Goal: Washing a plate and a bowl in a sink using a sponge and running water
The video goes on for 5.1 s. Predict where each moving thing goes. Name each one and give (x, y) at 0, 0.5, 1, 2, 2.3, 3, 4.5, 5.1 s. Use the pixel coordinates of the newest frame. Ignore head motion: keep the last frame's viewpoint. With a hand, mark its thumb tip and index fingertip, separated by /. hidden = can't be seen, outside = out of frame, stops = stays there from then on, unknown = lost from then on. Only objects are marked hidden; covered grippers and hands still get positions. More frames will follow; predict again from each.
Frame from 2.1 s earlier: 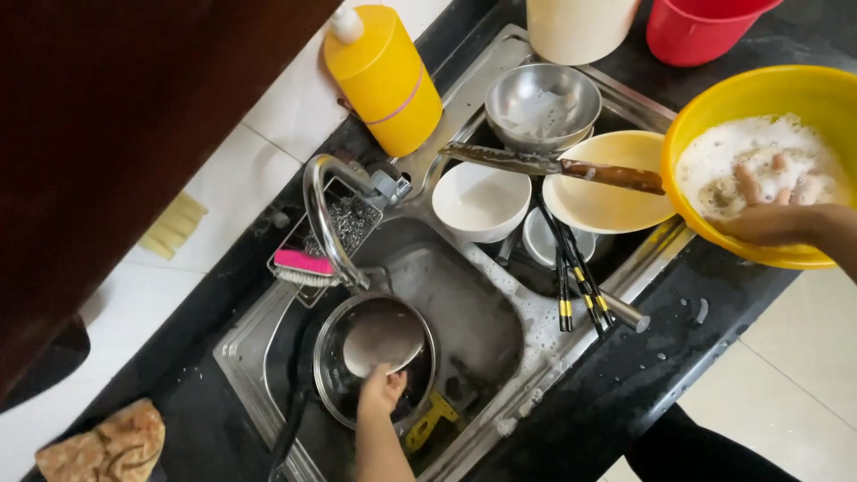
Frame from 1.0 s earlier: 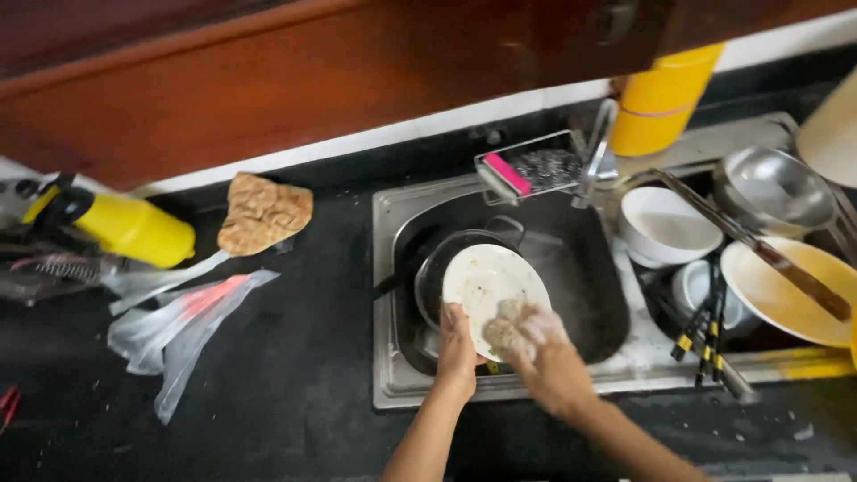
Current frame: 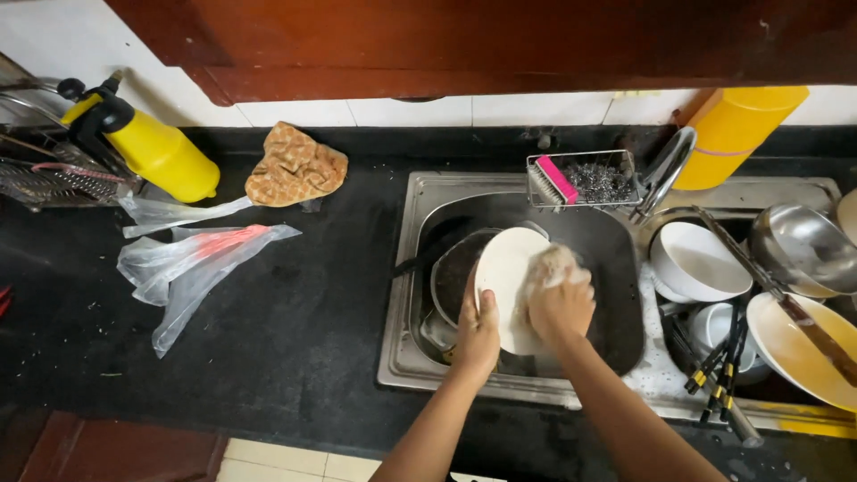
white plate: (514, 288) (488, 271) (506, 288) (505, 284) (536, 297) (507, 303) (512, 292) (513, 264)
beige mesh sponge: (552, 269) (536, 301) (493, 288) (527, 251) (525, 243) (528, 264) (544, 255) (533, 287)
left hand: (485, 284)/(475, 264) (453, 281)/(443, 280) (456, 292)/(455, 290) (474, 269)/(477, 246) (487, 273)/(493, 263) (476, 292)/(471, 262) (481, 290)/(470, 258) (477, 277)/(472, 249)
right hand: (545, 269)/(565, 264) (546, 295)/(563, 270) (492, 304)/(494, 278) (502, 289)/(510, 258) (509, 282)/(527, 242) (518, 270)/(533, 241) (542, 245)/(558, 251) (542, 272)/(548, 262)

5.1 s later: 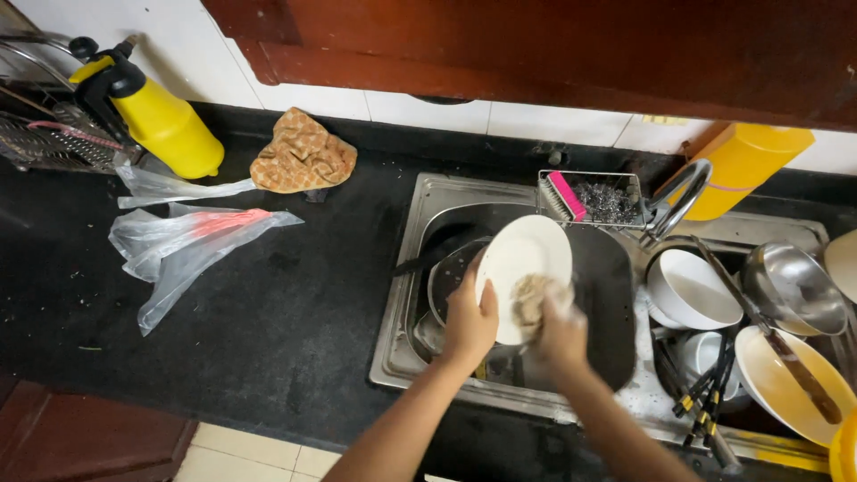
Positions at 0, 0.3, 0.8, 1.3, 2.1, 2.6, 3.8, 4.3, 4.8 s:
white plate: (525, 277) (520, 289) (525, 290) (518, 310) (514, 296) (534, 308) (535, 320) (553, 316) (509, 281)
beige mesh sponge: (537, 301) (551, 276) (554, 271) (551, 293) (555, 300) (563, 276) (561, 280) (515, 315) hidden
left hand: (489, 286)/(485, 257) (492, 285)/(490, 263) (493, 281)/(488, 259) (488, 292)/(476, 273) (494, 327)/(484, 303) (508, 294)/(490, 302) (496, 301)/(486, 312) (497, 297)/(502, 287) (491, 280)/(504, 263)
right hand: (548, 287)/(553, 278) (545, 280)/(566, 259) (549, 265)/(576, 260) (536, 295)/(556, 283) (547, 290)/(555, 284) (547, 287)/(565, 251) (551, 308)/(544, 264) (512, 337)/(505, 308) (519, 276)/(513, 256)

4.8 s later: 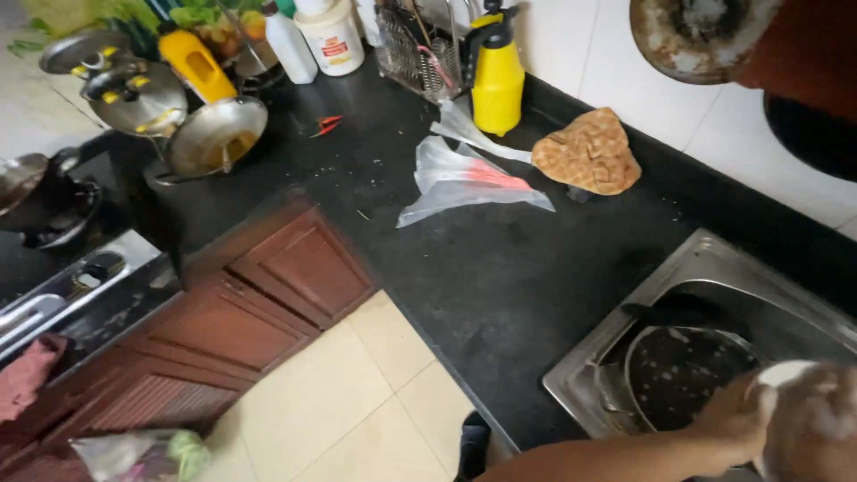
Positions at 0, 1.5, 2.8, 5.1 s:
white plate: (790, 402) (773, 411) outside outside
small black frying pan: (683, 312) (683, 312) (683, 312) (762, 431)
left hand: (767, 385)/(792, 378) (730, 390)/(698, 365) outside/(807, 474) (665, 446)/(640, 453)
right hand: (782, 403)/(790, 377) outside outside outside

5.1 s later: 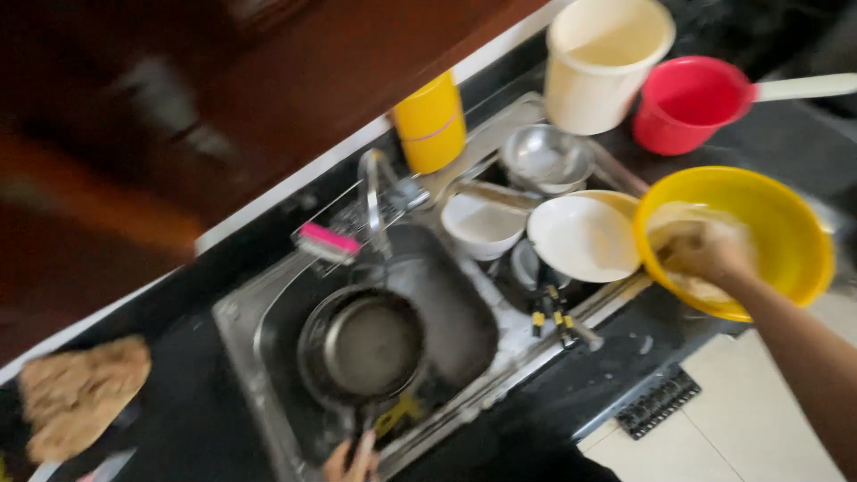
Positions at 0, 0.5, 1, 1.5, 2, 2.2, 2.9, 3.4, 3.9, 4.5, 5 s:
beige mesh sponge: (683, 250) (425, 313) (357, 350) (378, 351) (369, 365) (377, 299) (361, 378) (423, 317) (454, 345) (485, 356) (496, 369)
small black frying pan: (371, 345) (407, 334) (371, 320) (372, 321) (387, 326) (404, 333) (372, 324) (336, 370) (216, 410) stops
left hand: (369, 435)/(372, 461) (396, 432)/(400, 436) (359, 428)/(340, 412) (369, 431)/(351, 417) (380, 444)/(359, 415) (388, 444)/(365, 422) (370, 453)/(344, 428) (334, 481)/outside outside (360, 374)/(357, 361) (369, 360)/(354, 354)
right hand: (672, 251)/(667, 248) (456, 308)/(439, 291) (366, 373)/(352, 363) (400, 364)/(382, 345) (381, 388)/(366, 367) (377, 323)/(377, 301) (357, 383)/(370, 379) (426, 292)/(406, 302) (462, 320)/(437, 324) (507, 326)/(481, 329) (521, 339)/(496, 345)

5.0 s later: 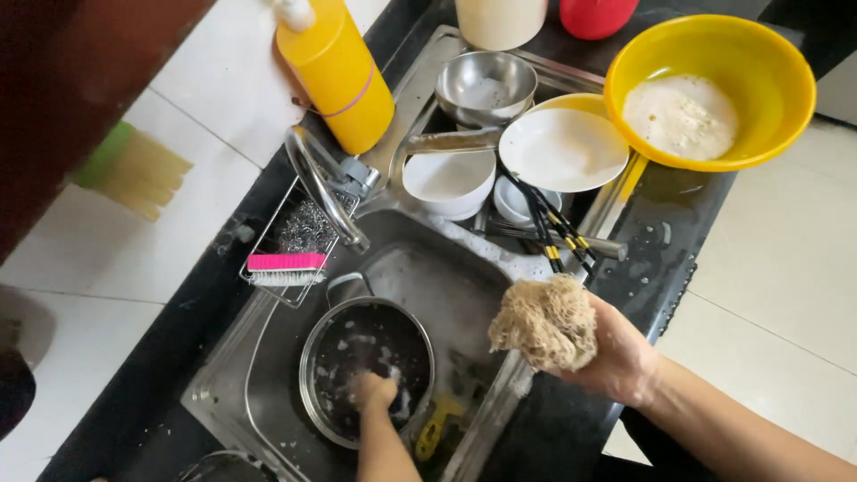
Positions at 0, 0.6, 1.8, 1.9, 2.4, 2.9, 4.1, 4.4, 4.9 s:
beige mesh sponge: (545, 323) (548, 336) (465, 355) (452, 319) (414, 355) (453, 384) (395, 389) (426, 404) (386, 332)
metal ladle: hidden (392, 338) (440, 376) (429, 374) (395, 414) (412, 434) (381, 433) (414, 449) (368, 387)
small metal spoon: hidden hidden outside outside (373, 433) (393, 439) (375, 439) (398, 445) (369, 443)
left hand: (385, 376)/(366, 377) (409, 369)/(403, 373) (331, 463)/(352, 423) (324, 464)/(346, 435) (412, 438)/(419, 461) (414, 468)/outside (403, 464)/outside (417, 465)/outside (401, 437)/(426, 435)
right hand: (559, 277)/(532, 297) (556, 296)/(530, 317) (453, 365)/(463, 359) (442, 348)/(452, 312) (432, 371)/(408, 355) (422, 406)/(407, 394) (376, 402)/(361, 394) (450, 446)/(410, 421) (354, 326)/(362, 290)

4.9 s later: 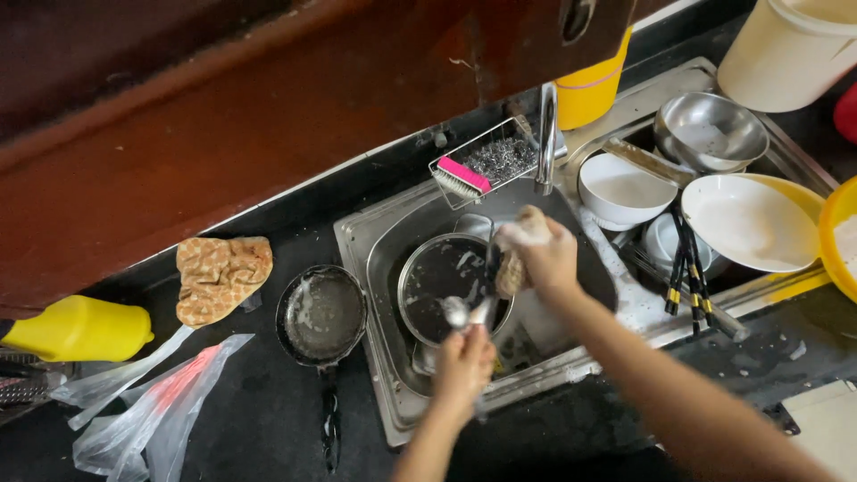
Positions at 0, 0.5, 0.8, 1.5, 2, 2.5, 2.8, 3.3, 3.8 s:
beige mesh sponge: (517, 252) (496, 283) (463, 297) (466, 357) (514, 349) (526, 348) (511, 290) (493, 296) (518, 279)
metal ladle: (491, 272) (486, 276) (456, 256) (407, 297) (308, 332) (327, 329) (317, 315) stops
small metal spoon: (457, 315) (463, 334) (511, 385) (362, 304) (276, 317) (286, 286) (439, 285) (470, 309) (499, 314)
left hand: (480, 324)/(494, 338) (481, 337)/(503, 343) (481, 319)/(504, 339) (398, 290)/(404, 306) (293, 315)/(279, 329) (301, 299)/(294, 295) (416, 304)/(430, 291) (472, 320)/(471, 323) (492, 320)/(501, 332)
right hand: (503, 232)/(517, 215) (502, 251)/(518, 268) (450, 278)/(462, 291) (443, 339)/(448, 341) (498, 336)/(506, 332) (504, 322)/(520, 325) (510, 257)/(508, 268) (504, 321)/(507, 291) (510, 293)/(521, 295)

